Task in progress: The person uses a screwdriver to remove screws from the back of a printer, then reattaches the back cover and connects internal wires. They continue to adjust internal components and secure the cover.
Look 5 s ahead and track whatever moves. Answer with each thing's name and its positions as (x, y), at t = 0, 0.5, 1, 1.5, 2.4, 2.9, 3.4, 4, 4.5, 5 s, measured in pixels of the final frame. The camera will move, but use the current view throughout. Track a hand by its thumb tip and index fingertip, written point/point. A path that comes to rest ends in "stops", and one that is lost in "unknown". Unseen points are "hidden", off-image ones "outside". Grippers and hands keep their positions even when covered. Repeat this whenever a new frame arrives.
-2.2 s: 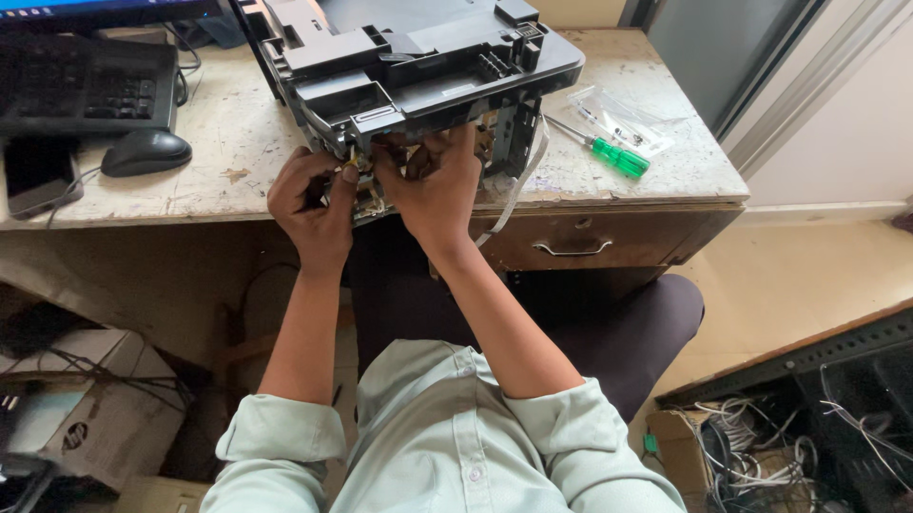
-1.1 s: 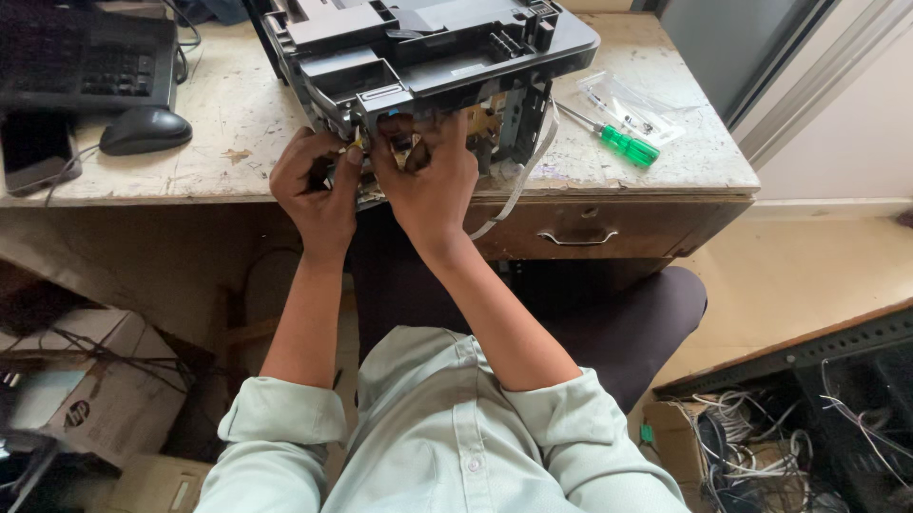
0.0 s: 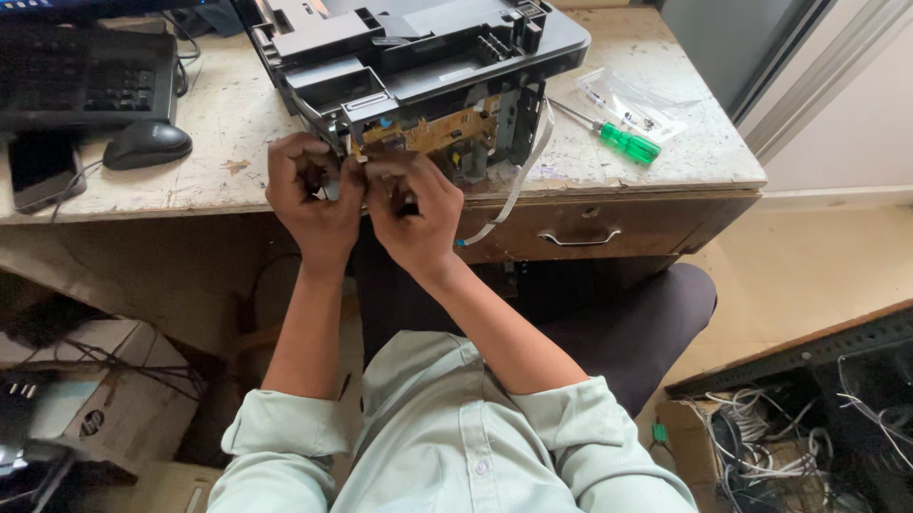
left hand: (354, 156)/(325, 151) (348, 158)/(323, 159) (351, 158)/(323, 167) (350, 158)/(324, 170) (347, 157)/(319, 173) (349, 157)/(322, 177) stops
right hand: (376, 172)/(376, 165) (380, 172)/(388, 159) (399, 157)/(401, 143) (372, 164)/(389, 132) (367, 158)/(365, 148) (381, 148)/(383, 138) (374, 150)/(381, 131) (370, 148)/(380, 140) (371, 153)/(369, 140) (365, 146)/(379, 130)

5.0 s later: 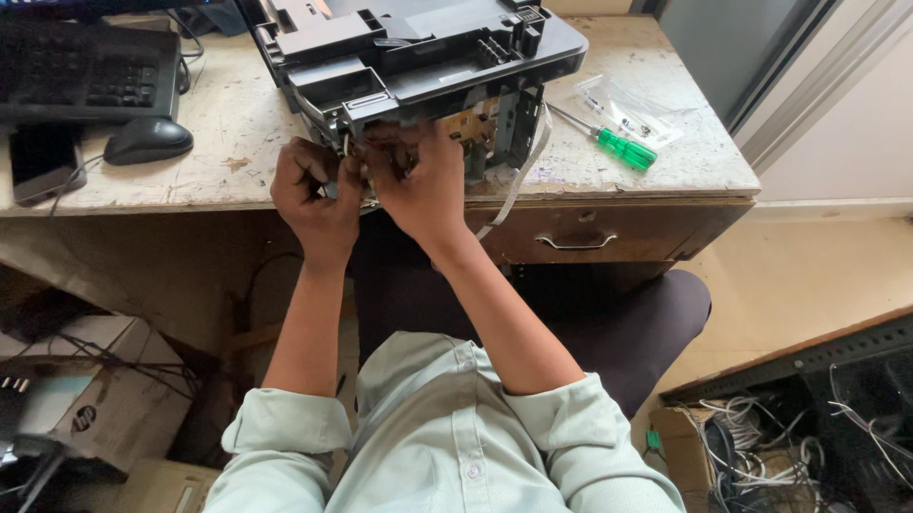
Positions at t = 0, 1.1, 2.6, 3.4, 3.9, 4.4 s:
yellow and white wire bundle: (349, 147) (353, 146) (357, 149) (353, 141) (357, 141) (367, 137)
left hand: (353, 153)/(327, 179) (354, 153)/(325, 179) (355, 153)/(325, 174) (333, 160)/(315, 173) (333, 161)/(320, 178) (368, 166)/(375, 136)
right hand: (368, 146)/(382, 131) (364, 140)/(393, 125) (367, 135)/(409, 108) (380, 140)/(411, 104) (385, 134)/(399, 119) (397, 153)/(406, 128)

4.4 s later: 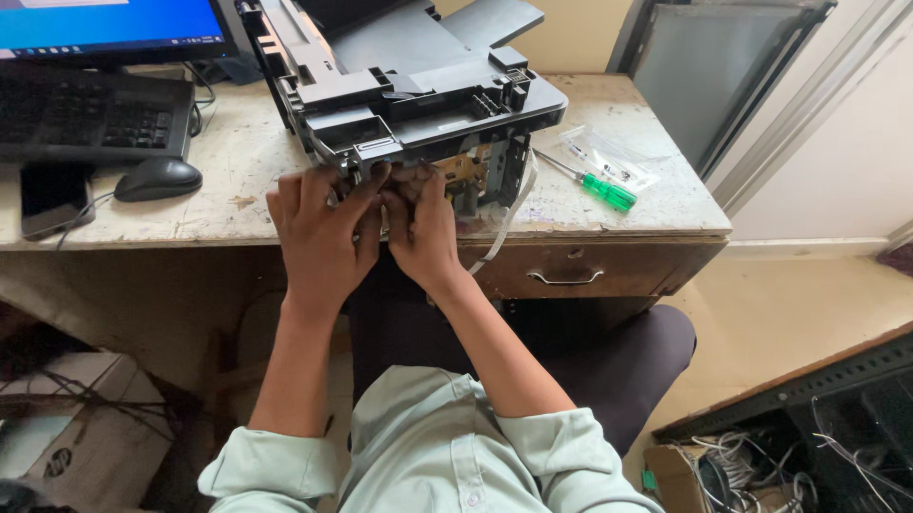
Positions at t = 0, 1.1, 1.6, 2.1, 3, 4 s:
yellow and white wire bundle: (368, 181) (358, 188) (358, 189) (357, 190) (356, 194) (359, 198)
left hand: (368, 207)/(376, 181) (337, 184)/(337, 187) (340, 187)/(338, 185) (341, 184)/(339, 181) (341, 189)/(339, 184) (348, 187)/(342, 187)
right hand: (395, 195)/(404, 173) (388, 187)/(378, 170) (384, 174)/(378, 179) (383, 190)/(373, 177) (379, 188)/(371, 175) (384, 180)/(383, 174)

